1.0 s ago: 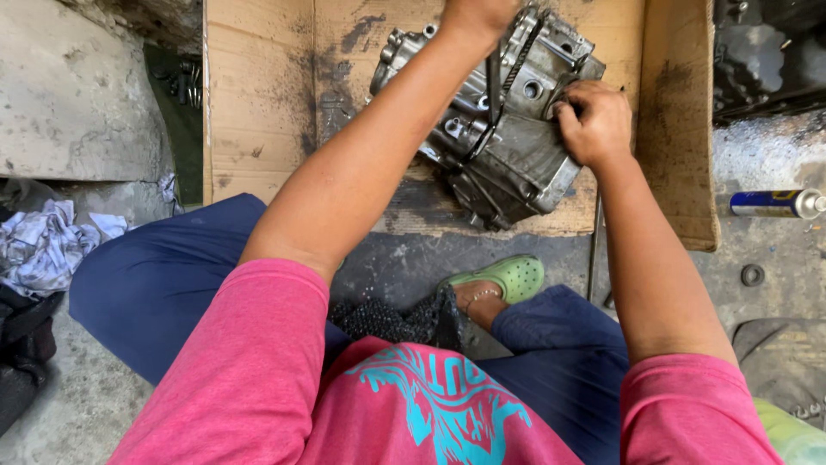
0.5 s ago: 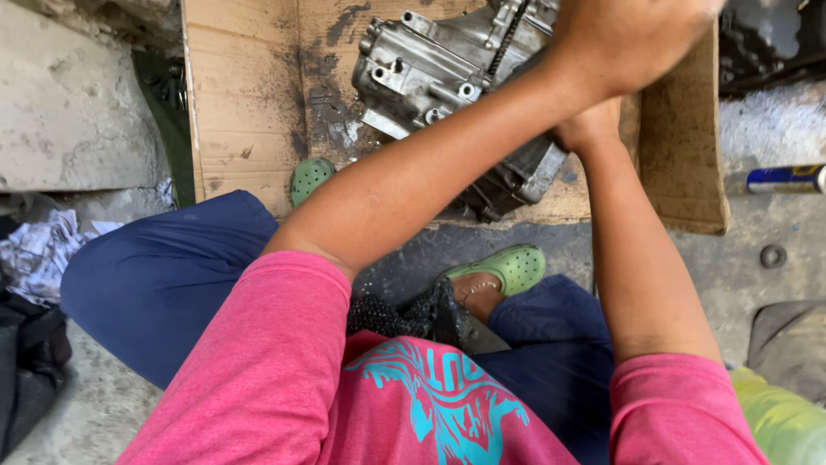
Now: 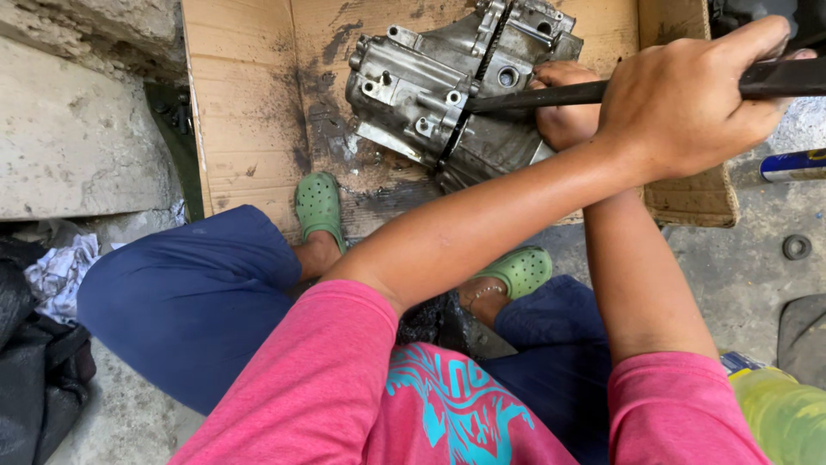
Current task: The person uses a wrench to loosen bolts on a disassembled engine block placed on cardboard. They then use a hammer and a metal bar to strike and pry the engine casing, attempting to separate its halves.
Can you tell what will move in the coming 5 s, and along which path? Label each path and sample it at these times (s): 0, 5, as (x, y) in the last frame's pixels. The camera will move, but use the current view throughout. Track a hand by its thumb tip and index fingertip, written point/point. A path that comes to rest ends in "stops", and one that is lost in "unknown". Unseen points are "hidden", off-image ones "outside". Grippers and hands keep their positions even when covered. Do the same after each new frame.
grey metal engine casing: (462, 97) (424, 110)
long flat steel pry bar: (632, 88) (640, 67)
left hand: (784, 89)/(788, 39) (722, 70)/(727, 43)
right hand: (534, 95)/(547, 77) (815, 2)/(790, 25)

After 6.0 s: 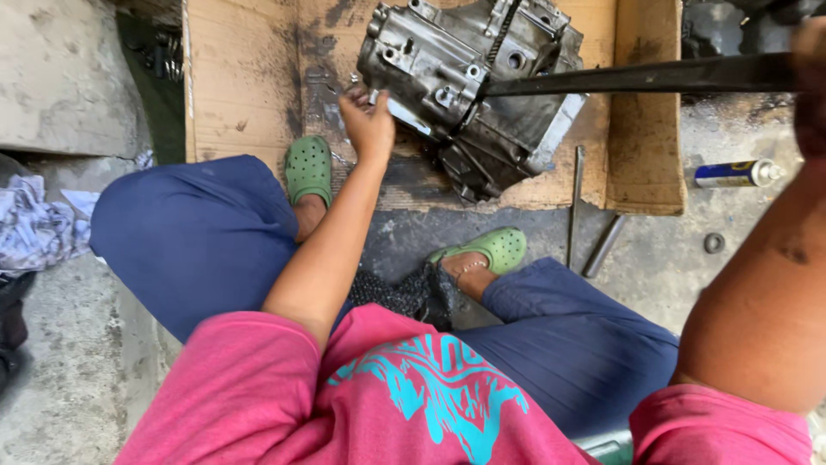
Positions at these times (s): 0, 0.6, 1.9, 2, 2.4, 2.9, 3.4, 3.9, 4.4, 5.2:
grey metal engine casing: (471, 90) (456, 87) (413, 55) (421, 64) (461, 69) (476, 76) (487, 69) (471, 84) (467, 67) (484, 63)
long flat steel pry bar: (658, 78) (628, 52) (757, 63) (714, 90) (604, 157) (564, 159) stops
black rubber mallet: (608, 240) (608, 240) (608, 240) (608, 240) (608, 240) (608, 240) (608, 240) (613, 230) (578, 205) (509, 154)
left hand: (390, 74)/(358, 69) (442, 72)/(422, 54) (487, 127)/(465, 64) (488, 116)/(467, 52) (494, 73)/outside (465, 81)/(457, 16) (447, 57)/outside (450, 64)/(444, 4) (477, 68)/(459, 6) (490, 63)/outside
right hand: outside/(795, 89) outside outside unknown

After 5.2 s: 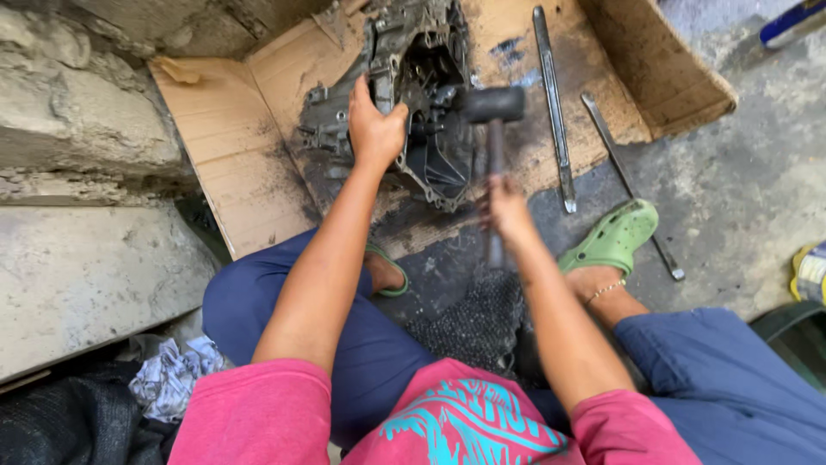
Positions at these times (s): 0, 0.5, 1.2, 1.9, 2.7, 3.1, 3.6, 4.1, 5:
grey metal engine casing: (394, 101) (384, 116) (377, 117) (410, 118) (431, 111) (432, 106) (431, 106) (428, 107) (425, 103)
black rubber mallet: (494, 149) (566, 151) (483, 175) (611, 190) (547, 183) (501, 184) (610, 202) (674, 214) (519, 197)
left hand: (403, 96)/(358, 56) (405, 101)/(363, 62) (411, 97)/(365, 58) (491, 133)/(453, 85) (488, 130)/(458, 84) stops
right hand: (504, 164)/(496, 177) (548, 175)/(543, 175) (486, 189)/(482, 196) (609, 196)/(590, 202) (559, 198)/(542, 205) (535, 190)/(527, 197) (574, 192)/(555, 191) (646, 214)/(623, 214) (518, 203)/(506, 205)

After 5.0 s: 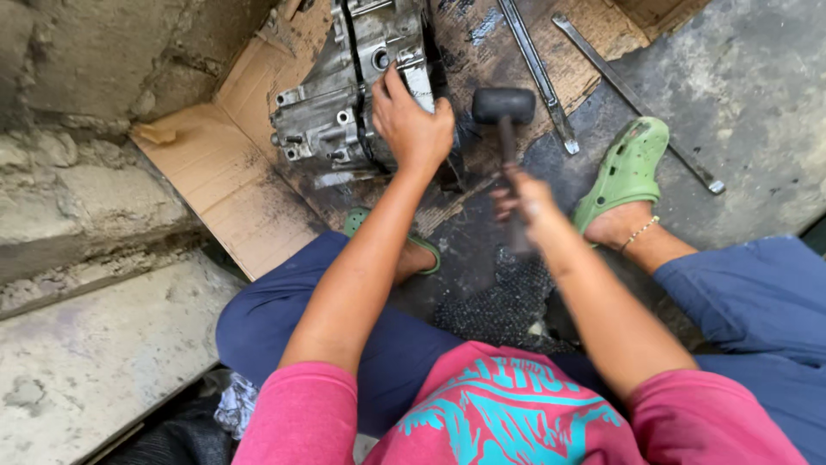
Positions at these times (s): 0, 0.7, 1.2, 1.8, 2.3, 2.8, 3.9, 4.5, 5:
grey metal engine casing: (364, 97) (370, 92) (366, 99) (366, 100) (360, 106) (362, 82) (392, 84) (413, 83) (404, 86)
black rubber mallet: (508, 152) (503, 118) (575, 132) (689, 133) (744, 121) (567, 150) (606, 122) (662, 147) (675, 145)
left hand: (443, 97)/(392, 62) (443, 96)/(391, 62) (442, 96)/(393, 63) (440, 97)/(392, 64) (444, 97)/(394, 65) (433, 97)/(384, 65) (413, 67)/(372, 58) (391, 83)/(351, 70) (396, 84)/(351, 69)
right hand: (502, 164)/(491, 169) (510, 145)/(497, 156) (571, 135)/(551, 142) (657, 138)/(629, 137) (753, 119)/(694, 121) (563, 152)/(548, 167) (585, 132)/(561, 138) (638, 143)/(608, 150) (673, 131)/(637, 137)

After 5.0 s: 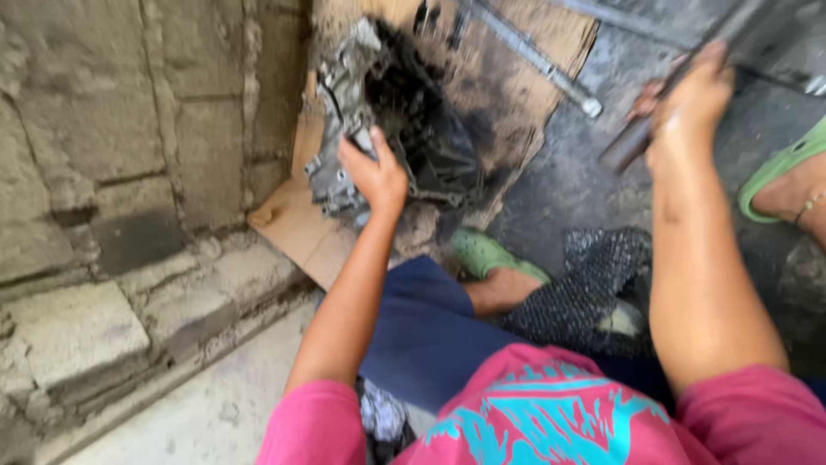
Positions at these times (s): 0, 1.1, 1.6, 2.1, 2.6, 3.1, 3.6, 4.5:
grey metal engine casing: (387, 127) (373, 133) (370, 136) (372, 137) (372, 136) (372, 134) (365, 135) (366, 149)
black rubber mallet: (703, 58) (597, 63) (526, 135) (501, 141) (767, 54) (717, 52) (518, 118) (777, 48)
right hand: (691, 44)/(648, 70) (607, 75)/(584, 106) (523, 147)/(515, 170) (524, 129)/(512, 153) (766, 49)/(694, 70) (701, 62)/(664, 91) (528, 130)/(518, 154) (794, 21)/(720, 57)

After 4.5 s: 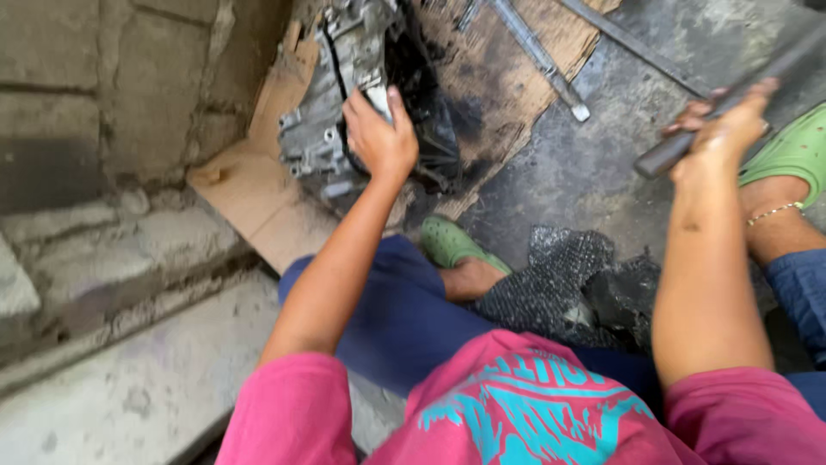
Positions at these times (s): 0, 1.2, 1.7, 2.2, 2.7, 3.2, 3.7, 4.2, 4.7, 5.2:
grey metal engine casing: (364, 106) (366, 90) (366, 94) (363, 99) (356, 106) (352, 104) (344, 115) (343, 122) (343, 129) (338, 124)
black rubber mallet: (755, 84) (619, 79) (497, 120) (598, 114) (758, 98) (577, 116) (497, 152) (627, 88) (495, 116) (508, 108)
left hand: (393, 87)/(357, 85) (392, 91)/(355, 87) (388, 92)/(351, 86) (389, 96)/(353, 94) (393, 99)/(358, 95) (398, 98)/(363, 92) (406, 95)/(371, 90) (418, 87)/(381, 81) (414, 86)/(378, 79) (407, 82)/(370, 77)
right hand: (772, 63)/(709, 83) (617, 92)/(596, 116) (491, 132)/(482, 156) (585, 109)/(551, 133) (782, 89)/(710, 96) (591, 118)/(570, 143) (508, 150)/(498, 179) (641, 85)/(607, 120) (506, 127)/(493, 160) (515, 136)/(542, 130)

